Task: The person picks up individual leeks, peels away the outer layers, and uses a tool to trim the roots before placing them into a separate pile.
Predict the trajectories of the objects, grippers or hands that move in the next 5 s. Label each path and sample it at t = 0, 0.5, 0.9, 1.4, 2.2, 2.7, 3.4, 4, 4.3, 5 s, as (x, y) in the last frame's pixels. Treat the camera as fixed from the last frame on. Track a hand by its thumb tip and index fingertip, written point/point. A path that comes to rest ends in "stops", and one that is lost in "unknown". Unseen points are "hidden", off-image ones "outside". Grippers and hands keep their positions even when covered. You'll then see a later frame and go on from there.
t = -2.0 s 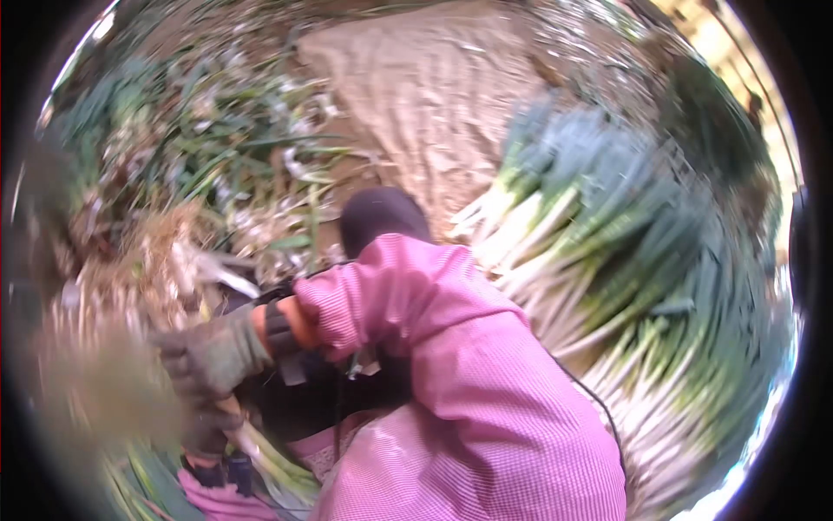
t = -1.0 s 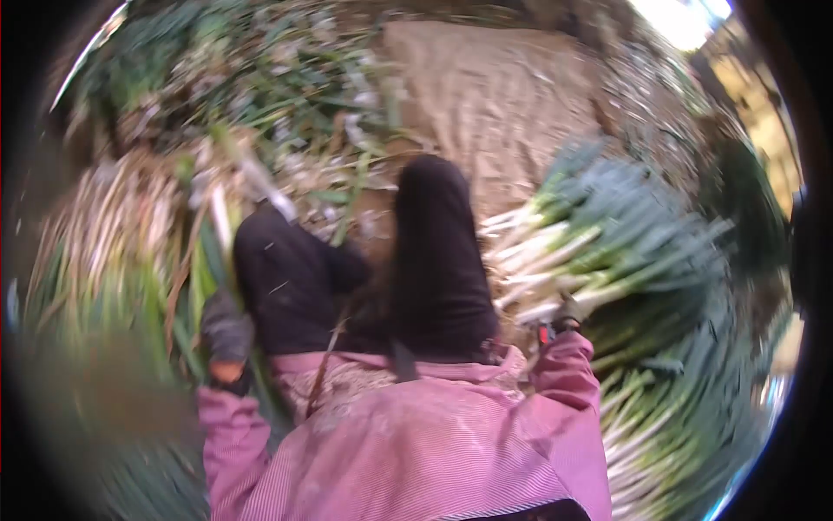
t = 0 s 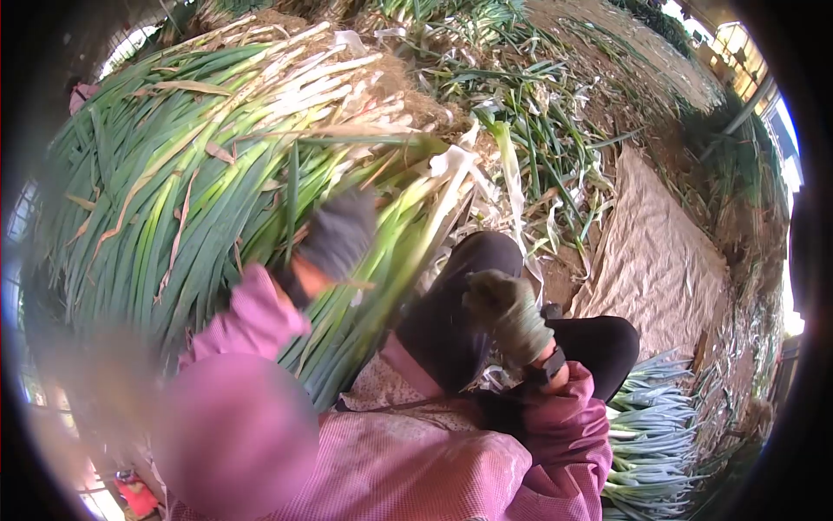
thick leek: (384, 260) (387, 246) (399, 276) (340, 342) (530, 369) (610, 480) hidden hidden hidden hidden
slender metal peeling tool: hidden hidden hidden hidden hidden hidden hidden (431, 352) (338, 302) (400, 287)
left hand: (357, 204)/(352, 200) (366, 289)/(360, 268) (368, 312)/(365, 288) (336, 390)/(329, 375) (366, 309)/(367, 287) (381, 253)/(363, 224) (338, 269)/(319, 256) (336, 269)/(323, 258) (338, 271)/(333, 266) (352, 277)/(336, 257)
right hand: (469, 299)/(472, 283) (509, 201)/(525, 176) (457, 194)/(477, 160) (477, 167)/(485, 165) (645, 373)/(654, 366) (606, 465)/(610, 467) (479, 339)/(483, 339) (439, 316)/(426, 312) (384, 394)/(348, 345) (368, 338)/(359, 323)

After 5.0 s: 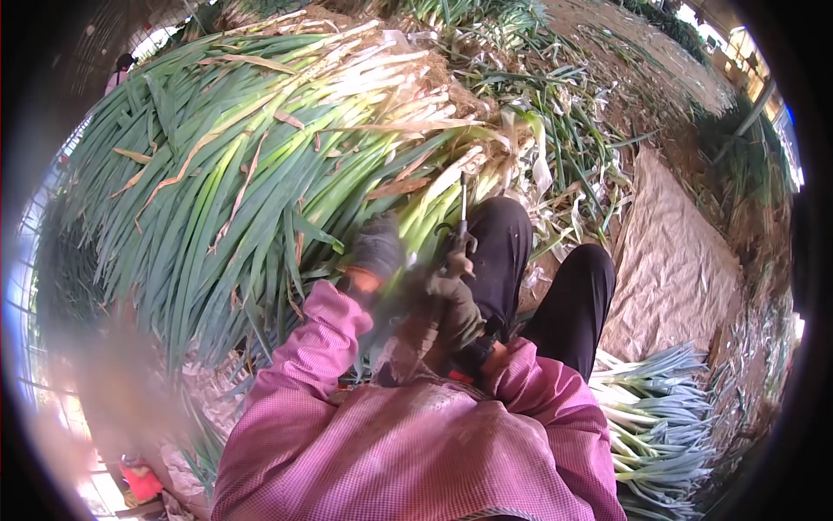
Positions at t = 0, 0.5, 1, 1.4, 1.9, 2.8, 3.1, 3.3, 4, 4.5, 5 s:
slender metal peeling tool: (461, 234) (440, 263) (455, 241) (473, 213) (457, 232) (451, 225) (443, 234) (440, 241) (428, 239) (408, 236) (398, 257)
leek: (416, 221) (418, 233) (420, 238) (422, 238) (417, 224) (413, 209) (413, 209) (413, 209) hidden hidden hidden
pair of slender leeks: hidden hidden hidden hidden hidden (463, 173) (463, 173) (463, 173) (440, 238) (412, 258) (408, 254)
left hand: (406, 239)/(391, 221) (412, 241)/(407, 223) (404, 273)/(403, 258) (413, 270)/(407, 259) (408, 258)/(410, 257) (386, 163)/(378, 149) (397, 206)/(393, 197) (393, 212)/(392, 201) (380, 300)/(371, 270) (365, 311)/(371, 313) (344, 293)/(363, 303)
right hand: (431, 280)/(420, 270) (409, 301)/(411, 302) (426, 270)/(418, 275) (441, 238)/(435, 246) (429, 264)/(430, 266) (427, 262)/(433, 263) (419, 273)/(426, 275) (412, 282)/(417, 284) (407, 271)/(409, 276) (396, 270)/(397, 266) (385, 294)/(386, 298)

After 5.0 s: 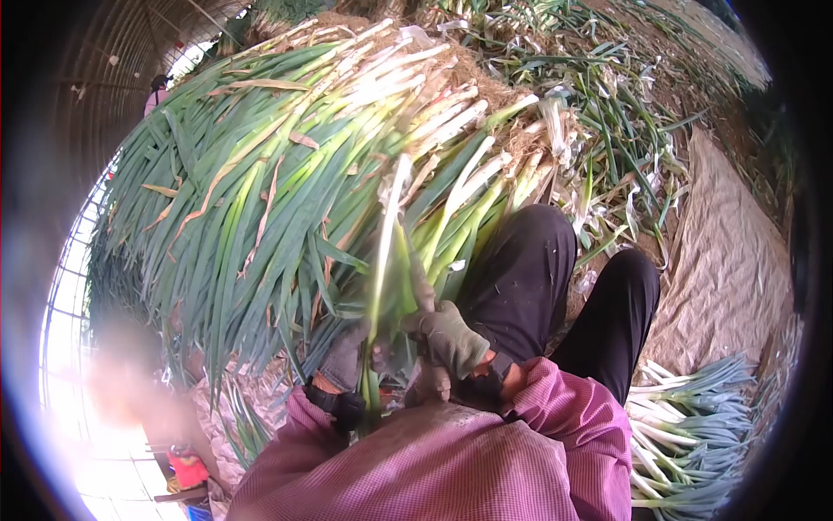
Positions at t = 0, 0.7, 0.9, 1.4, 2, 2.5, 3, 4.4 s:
slender metal peeling tool: (420, 280) (445, 266) (431, 272) (474, 262) (467, 259) (449, 266) (457, 229) hidden
pair of slender leeks: (372, 319) (395, 327) (394, 331) (428, 283) (445, 228) (392, 290) (340, 336) (256, 423)
left hand: (364, 318)/(384, 328) (383, 361)/(387, 365) (382, 362)/(382, 363) (416, 297)/(408, 278) (428, 247)/(415, 236) (390, 310)/(378, 299) (381, 362)/(371, 354) (362, 414)/(370, 403)
right hand: (404, 321)/(409, 322) (418, 296)/(422, 302) (415, 302)/(419, 306) (442, 287)/(450, 291) (441, 291)/(450, 293) (432, 303)/(441, 302) (436, 258)/(448, 250) (362, 364)/(329, 356)

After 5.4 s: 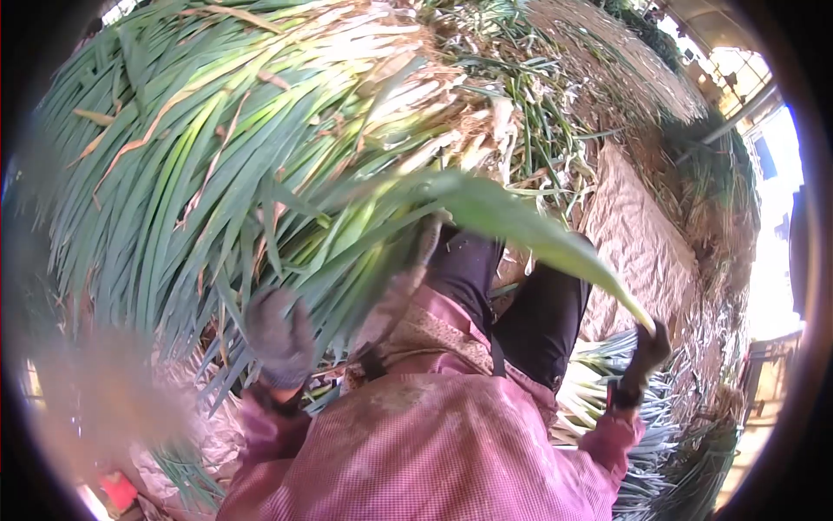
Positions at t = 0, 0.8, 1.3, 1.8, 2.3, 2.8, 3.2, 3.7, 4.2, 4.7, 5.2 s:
slender metal peeling tool: hidden (424, 226) (560, 246) (388, 246) (406, 226) (411, 220) (395, 228) (415, 224) (405, 225) (440, 199) (404, 231)
pair of slender leeks: (560, 247) (615, 407) hidden hidden hidden hidden hidden hidden hidden hidden hidden
thick leek: hidden hidden hidden (385, 190) (380, 188) (396, 180) (396, 168) (413, 169) (401, 202) (403, 211) (399, 200)
left hand: (294, 302)/(283, 294) (414, 269)/(401, 271) (513, 306)/(503, 305) (351, 226)/(351, 216) (356, 214)/(351, 198) (387, 204)/(378, 179) (378, 183)/(375, 162) (399, 190)/(387, 170) (369, 242)/(364, 223) (377, 256)/(369, 239) (386, 226)/(388, 217)
right hand: (639, 329)/(643, 325) (571, 356)/(574, 354) (564, 290)/(575, 255) (368, 285)/(372, 271) (376, 246)/(385, 237) (375, 264)/(384, 255) (369, 272)/(376, 264) (380, 263)/(388, 254) (376, 269)/(384, 262) (406, 225)/(411, 222) (385, 261)/(388, 250)

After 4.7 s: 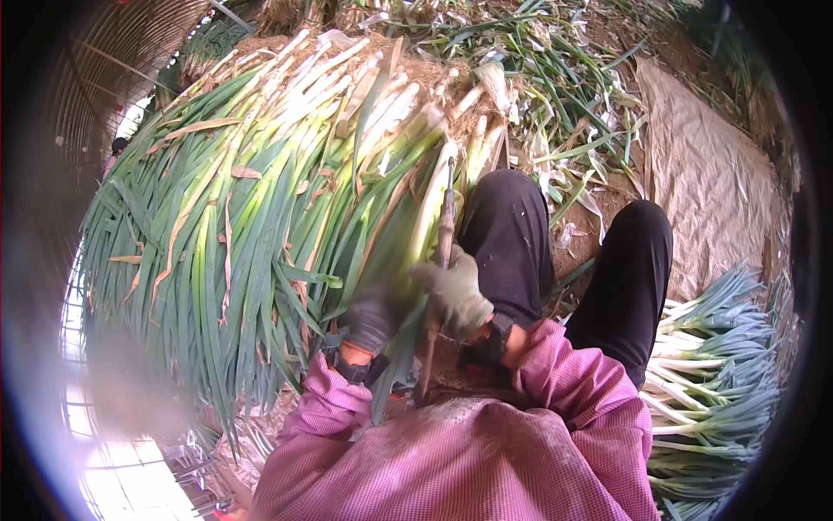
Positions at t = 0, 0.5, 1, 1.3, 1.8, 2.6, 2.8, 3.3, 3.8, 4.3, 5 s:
slender metal peeling tool: (446, 224) (413, 276) (455, 258) (434, 273) (443, 269) (455, 240) (443, 246) (441, 228) (421, 258) (455, 235) (448, 207)
thick leek: (416, 247) (392, 250) (365, 208) (364, 219) (364, 219) (364, 219) (364, 219) (364, 219) hidden hidden hidden
leek: hidden (425, 198) (425, 198) (425, 198) (417, 211) (443, 245) (433, 250) (413, 275) (416, 219) (444, 235) (424, 249)
left hand: (408, 299)/(396, 284) (390, 279)/(396, 264) (392, 229)/(379, 209) (416, 248)/(403, 230) (427, 247)/(415, 231) (412, 290)/(399, 273) (406, 306)/(390, 293) (399, 329)/(402, 317) (405, 249)/(407, 244) (427, 274)/(412, 261) (417, 319)/(421, 304)
right hand: (415, 267)/(425, 259) (397, 316)/(405, 299) (413, 316)/(424, 303) (412, 330)/(418, 315) (410, 327)/(422, 317) (419, 290)/(428, 280) (417, 298)/(423, 287) (415, 274)/(419, 266) (406, 329)/(414, 305) (427, 290)/(433, 273) (422, 255)/(423, 245)

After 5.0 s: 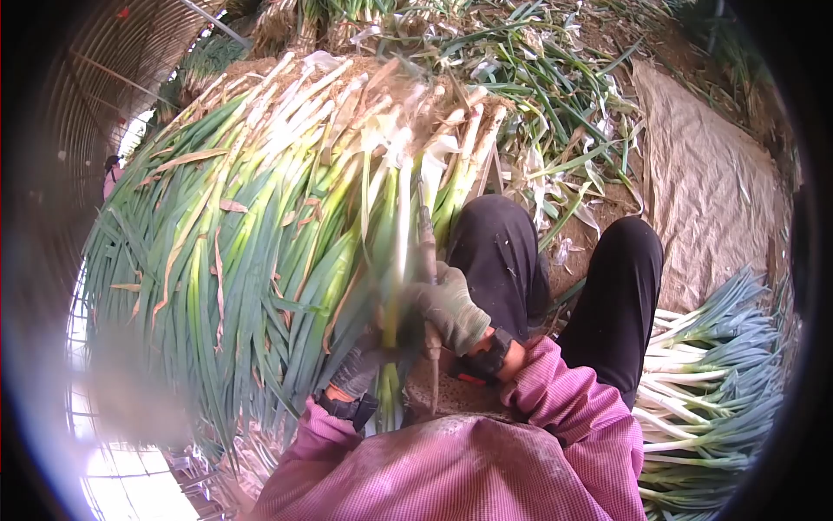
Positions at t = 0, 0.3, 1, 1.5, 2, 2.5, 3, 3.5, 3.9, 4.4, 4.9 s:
slender metal peeling tool: (427, 241) (432, 243) (431, 254) (429, 258) (430, 249) (432, 259) (406, 301) (400, 292) (409, 277) (393, 277) (387, 301)
leek: (393, 293) (389, 269) (406, 245) (445, 240) stops
bunch of unpeeled leeks: hidden hidden hidden (398, 183) (348, 194) (41, 301) hidden hidden hidden hidden hidden
leek: hidden hidden hidden hidden hidden hidden (385, 227) (377, 236) (382, 253) (371, 319) (357, 289)
left hand: (400, 350)/(406, 334) (397, 330)/(404, 320) (396, 282)/(385, 262) (398, 191)/(393, 186) (354, 220)/(345, 217) unknown
right hand: (400, 291)/(403, 279) (400, 301)/(409, 281) (397, 322)/(408, 300) (398, 313)/(407, 296) (400, 294)/(411, 290) (395, 305)/(406, 293) (386, 353)/(394, 341) (381, 340)/(386, 330) (386, 321)/(389, 311) (377, 319)/(381, 316) (372, 344)/(378, 327)

